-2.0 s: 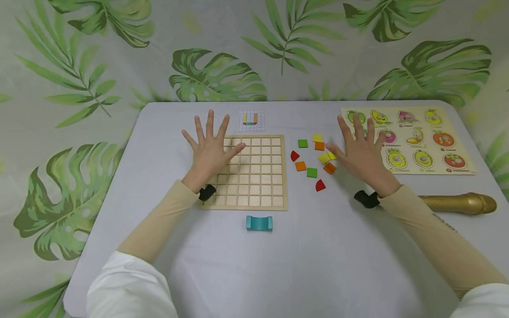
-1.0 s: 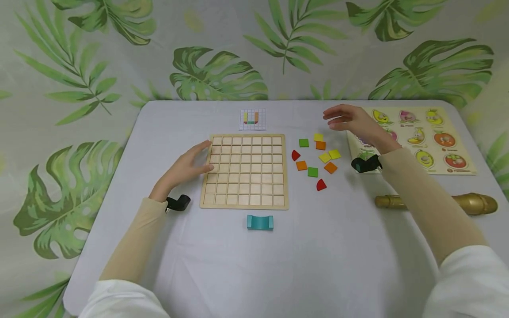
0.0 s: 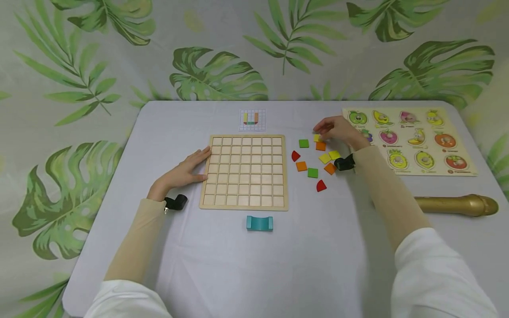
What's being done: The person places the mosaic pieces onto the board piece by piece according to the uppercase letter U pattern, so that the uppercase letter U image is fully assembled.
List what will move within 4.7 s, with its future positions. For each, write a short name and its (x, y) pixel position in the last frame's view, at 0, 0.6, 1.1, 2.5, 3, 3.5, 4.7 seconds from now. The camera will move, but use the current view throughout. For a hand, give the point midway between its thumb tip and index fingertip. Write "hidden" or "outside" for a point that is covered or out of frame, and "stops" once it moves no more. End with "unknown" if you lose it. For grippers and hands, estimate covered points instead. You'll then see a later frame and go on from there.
yellow square tile: (317, 138) (318, 138) (303, 134) (225, 148) stops
right hand: (319, 134) (319, 136) (306, 130) (232, 146) (234, 143) (281, 131) (340, 147)

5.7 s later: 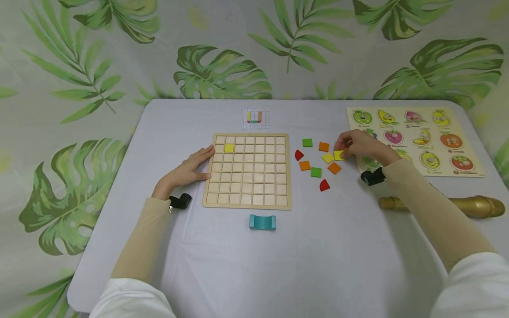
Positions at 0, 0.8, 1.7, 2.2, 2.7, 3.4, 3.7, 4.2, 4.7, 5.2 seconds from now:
yellow square tile: (338, 155) (313, 145) (241, 152) (228, 156) stops
right hand: (341, 153) (316, 142) (245, 149) (232, 153) (234, 153) (284, 141) (322, 136) (337, 143) (332, 151) (329, 156)

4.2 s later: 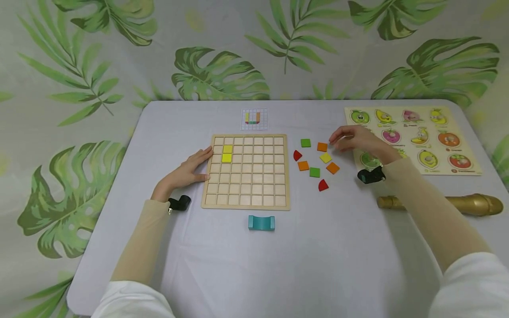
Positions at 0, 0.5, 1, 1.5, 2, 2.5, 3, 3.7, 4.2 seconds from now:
yellow square tile: (325, 157) (325, 157) (325, 158) (326, 158) (321, 154) (282, 153) (243, 157) (226, 167) (227, 167)
right hand: (335, 143) (330, 151) (327, 156) (328, 157) (323, 151) (286, 150) (247, 154) (230, 164) (233, 163)

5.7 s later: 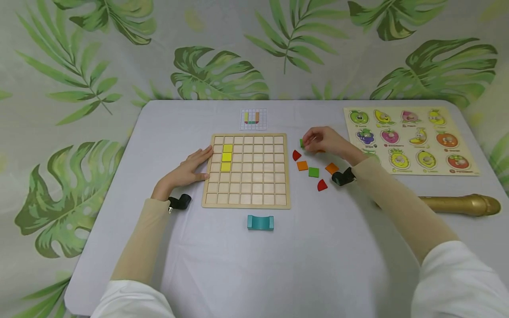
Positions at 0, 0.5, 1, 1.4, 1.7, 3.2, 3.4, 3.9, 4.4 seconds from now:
red quarter-circle tile: (296, 155) (296, 155) (294, 154) (293, 155) (277, 155) (224, 176) stops
right hand: (307, 146) (299, 153) (297, 154) (296, 153) (280, 153) (229, 173) (234, 169) (274, 152) (314, 145)

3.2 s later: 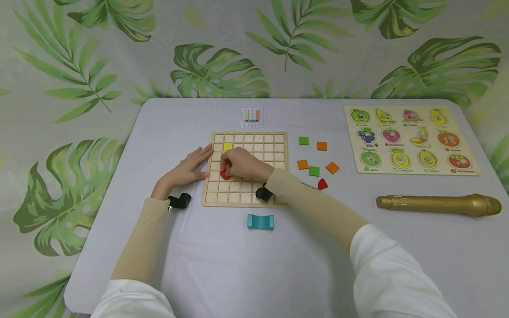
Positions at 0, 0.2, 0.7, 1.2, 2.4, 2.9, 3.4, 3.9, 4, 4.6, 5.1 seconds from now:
green square tile: (314, 170) (314, 170) (314, 170) (314, 170) (314, 171) (313, 172) (295, 167) (257, 170) (253, 171) (236, 176) (235, 176)
right hand: (229, 172) (234, 168) (274, 151) (315, 144) (317, 171) (317, 170) (298, 163) (261, 166) (256, 167) (240, 171) (238, 171)

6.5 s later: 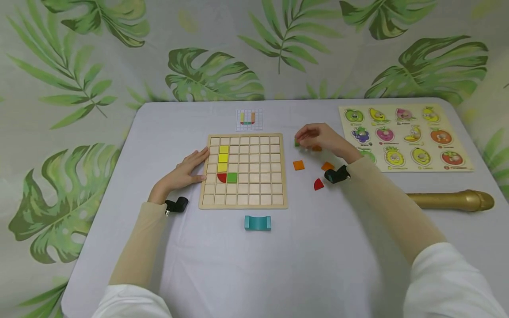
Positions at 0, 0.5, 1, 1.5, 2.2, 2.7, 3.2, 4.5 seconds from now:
green square tile: (297, 142) (297, 142) (299, 142) (298, 142) (255, 168) (243, 177) stops
right hand: (300, 141) (308, 138) (303, 141) (301, 139) (259, 164) (248, 173) (248, 172) (320, 179)

